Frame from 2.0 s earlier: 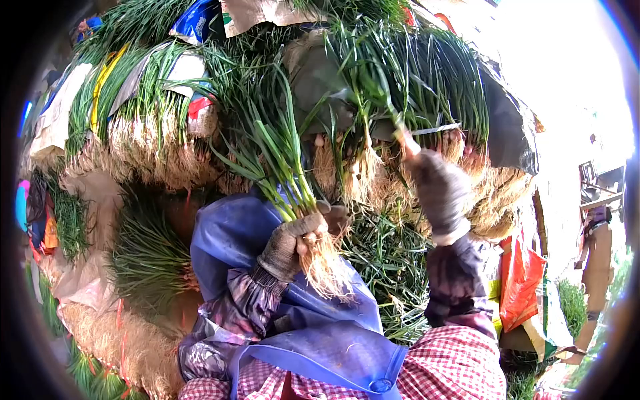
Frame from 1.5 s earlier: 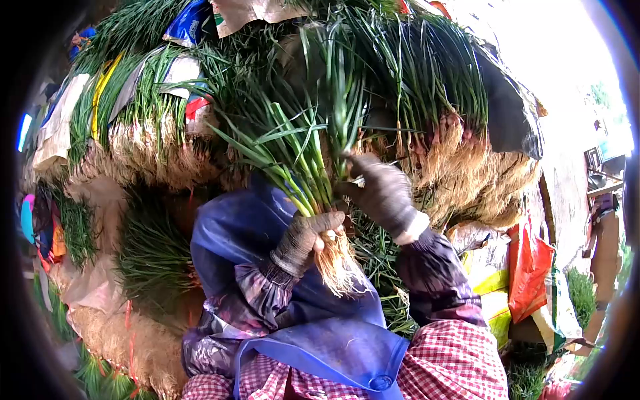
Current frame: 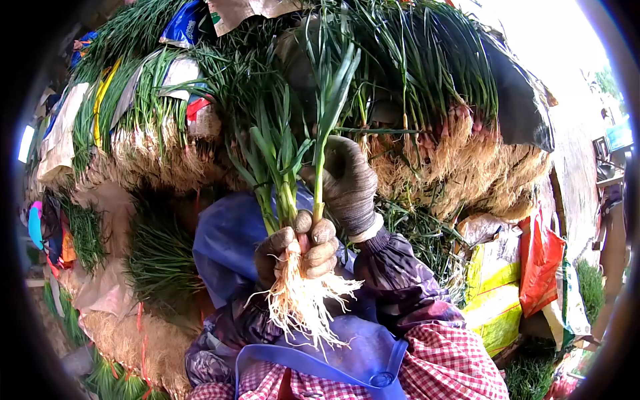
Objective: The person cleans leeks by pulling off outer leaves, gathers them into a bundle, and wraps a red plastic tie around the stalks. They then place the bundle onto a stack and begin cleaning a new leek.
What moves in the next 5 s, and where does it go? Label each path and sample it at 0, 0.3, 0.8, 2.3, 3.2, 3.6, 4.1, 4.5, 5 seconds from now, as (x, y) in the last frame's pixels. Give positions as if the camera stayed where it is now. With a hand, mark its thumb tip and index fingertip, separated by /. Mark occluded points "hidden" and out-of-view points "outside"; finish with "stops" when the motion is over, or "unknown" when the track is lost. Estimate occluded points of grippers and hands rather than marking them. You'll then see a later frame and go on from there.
bunch of cleaned leeks: (288, 196) (277, 193) (257, 186) (282, 187) (267, 189) (287, 187) (283, 192) (264, 182) (278, 171)
single leek: (320, 160) (302, 164) (282, 158) hidden hidden hidden hidden hidden hidden
single leek: hidden (329, 139) (328, 116) (327, 174) hidden hidden hidden hidden hidden
single leek: hidden hidden (370, 117) (370, 117) (348, 140) (334, 171) (327, 170) (303, 159) hidden
left hand: (289, 232)/(304, 228) (276, 226)/(295, 215) (260, 214)/(277, 189) (299, 236)/(311, 189) (281, 225)/(293, 216) (295, 220)/(310, 203) (300, 237)/(312, 233) (266, 217)/(279, 188) (290, 213)/(302, 187)
right hand: (307, 172)/(318, 151) (339, 219)/(338, 213) (346, 147)/(356, 152) (318, 152)/(313, 160) (336, 180)/(345, 184) (340, 190)/(336, 150) (314, 160)/(326, 155) (377, 215)/(377, 210) (387, 134)/(397, 138)

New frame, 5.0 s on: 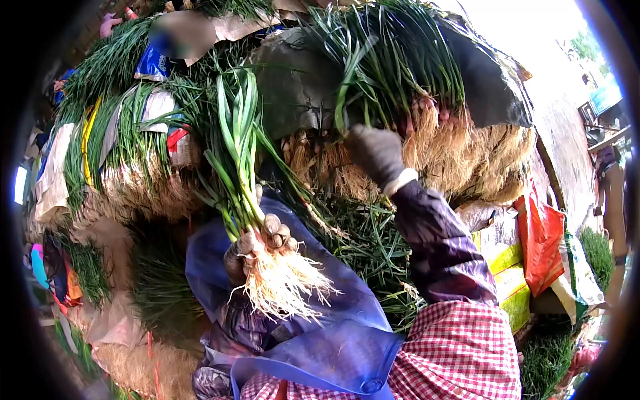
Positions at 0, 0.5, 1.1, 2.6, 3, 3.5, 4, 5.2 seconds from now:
bunch of cleaned leeks: (246, 192) (241, 190) (246, 194) (263, 217) (265, 217) (267, 215) (252, 215) (269, 194)
single leek: hidden hidden (377, 111) (299, 198) (290, 204) (280, 207) hidden hidden
single leek: hidden hidden hidden hidden hidden (379, 226) (284, 202) hidden
left hand: (260, 230)/(272, 204) (254, 229)/(267, 202) (265, 230)/(279, 202) (281, 246)/(286, 217) (266, 246)/(288, 232) (268, 243)/(285, 244) (253, 246)/(276, 246) (273, 225)/(287, 222)
right hand: (354, 139)/(363, 142) (354, 142)/(363, 144) (381, 133)/(393, 130) (298, 204)/(299, 209) (381, 256)/(394, 256) (373, 253)/(371, 246) (279, 207)/(275, 193) (316, 229)/(317, 218)

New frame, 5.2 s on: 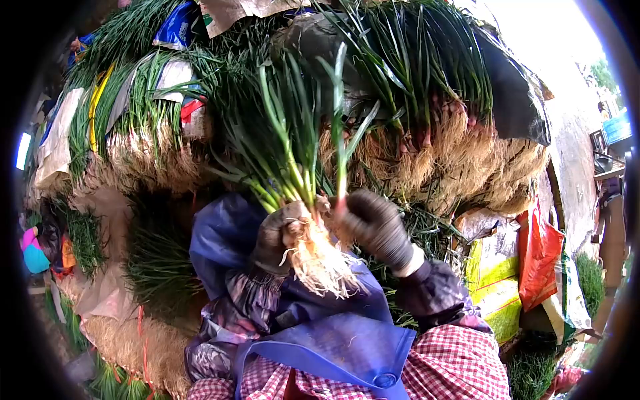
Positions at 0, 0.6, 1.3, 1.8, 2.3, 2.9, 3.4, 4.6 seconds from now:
bunch of cleaned leeks: (292, 176) (303, 193) (306, 193) (298, 187) (294, 184) (288, 189) (284, 189) (284, 186)
single leek: (342, 170) (342, 192) (338, 187) (330, 191) hidden hidden hidden hidden
single leek: hidden hidden hidden (398, 126) (400, 123) (373, 145) (317, 188) (317, 183)
left hand: (292, 208)/(307, 206) (317, 235)/(332, 241) (318, 237)/(329, 241) (303, 229)/(321, 233) (291, 230)/(313, 217) (291, 220)/(316, 214) (277, 224)/(299, 220) (280, 223)/(306, 224)
right hand: (341, 217)/(342, 206) (355, 254)/(363, 250) (335, 195)/(341, 178) (338, 230)/(337, 218) (406, 136)/(416, 124) (365, 152)/(371, 157) (354, 179)/(345, 188) (383, 198)/(393, 191)

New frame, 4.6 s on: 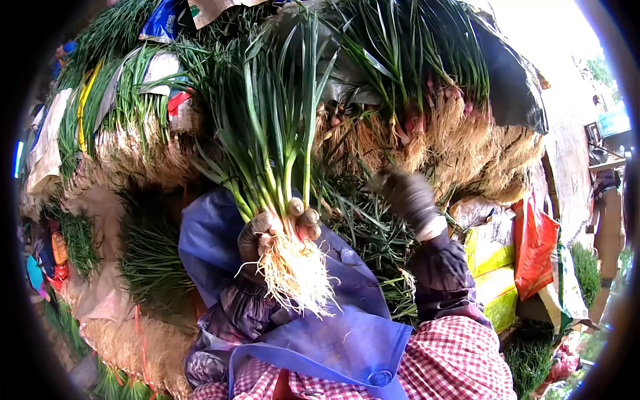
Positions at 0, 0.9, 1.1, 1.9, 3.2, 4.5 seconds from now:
bunch of cleaned leeks: (272, 176) (282, 175) (277, 179) (241, 183) (92, 180) (120, 273)
single leek: hidden (397, 104) (414, 82) (276, 177) hidden hidden
left hand: (268, 216)/(296, 216) (273, 216)/(307, 211) (281, 211)/(300, 220) (251, 219)/(286, 203) (92, 183)/(97, 185) (126, 273)/(133, 268)
right hand: (377, 187)/(388, 179) (383, 139)/(397, 137) (414, 125)/(422, 130) (368, 212)/(364, 204) (354, 168)/(344, 140) (129, 282)/(133, 278)

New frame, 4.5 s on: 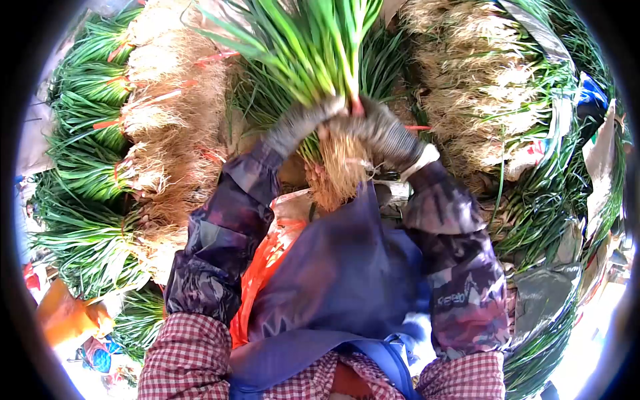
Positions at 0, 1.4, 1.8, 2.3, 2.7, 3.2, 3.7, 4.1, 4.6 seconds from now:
bunch of cleaned leeks: (328, 72) (333, 103) (331, 107) (328, 113) (328, 113) (353, 91) (355, 89) (356, 88) (362, 93)
red plastic tie: (416, 128) (416, 128) (385, 128) (385, 127) (370, 119) (375, 101) (376, 105) (376, 104) (383, 111)
left hand: (343, 103)/(345, 104) (352, 140)/(299, 128) (345, 145)/(296, 132) (272, 153)/(263, 147) (283, 135)/(284, 141) (353, 112)/(353, 119) (355, 116)/(357, 114) (363, 117)/(362, 113) (376, 119)/(369, 122)
right hand: (330, 117)/(326, 106) (335, 173)/(357, 146) (408, 119)/(404, 105) (394, 127)/(400, 124) (373, 114)/(371, 117) (357, 113)/(362, 114) (356, 121)/(361, 116) (373, 103)/(374, 108) (337, 144)/(339, 142)

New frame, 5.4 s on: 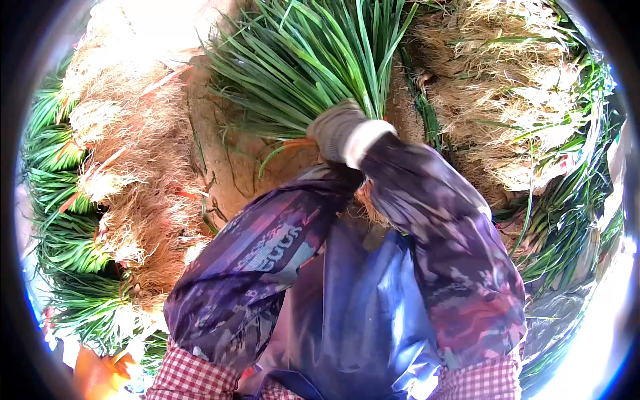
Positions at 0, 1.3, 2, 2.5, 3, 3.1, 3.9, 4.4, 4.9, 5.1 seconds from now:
bunch of cleaned leeks: (330, 84) (339, 98) (338, 98) (339, 97) (339, 98) (342, 100) (341, 98) (342, 97) (352, 106) (348, 110)
red plastic tie: (300, 143) (360, 124) (361, 129) (360, 130) (357, 125) (361, 127) (365, 127) (374, 129) (382, 133) (376, 138)
left hand: (370, 148)/(366, 145) (362, 124)/(360, 125) (361, 123)/(357, 124) (362, 121)/(356, 124) (360, 122)/(355, 127) (355, 125)/(354, 128) (351, 122)/(357, 124) (363, 114)/(366, 118) (356, 123)/(361, 125) (368, 138)/(372, 138)
right hand: (318, 142)/(321, 133) (373, 137)/(364, 124) (371, 132)/(361, 124) (366, 132)/(362, 124) (371, 125)/(368, 112) (371, 129)/(371, 119) (373, 119)/(373, 118) (337, 141)/(338, 141) (307, 172)/(309, 168) (392, 134)/(385, 137)

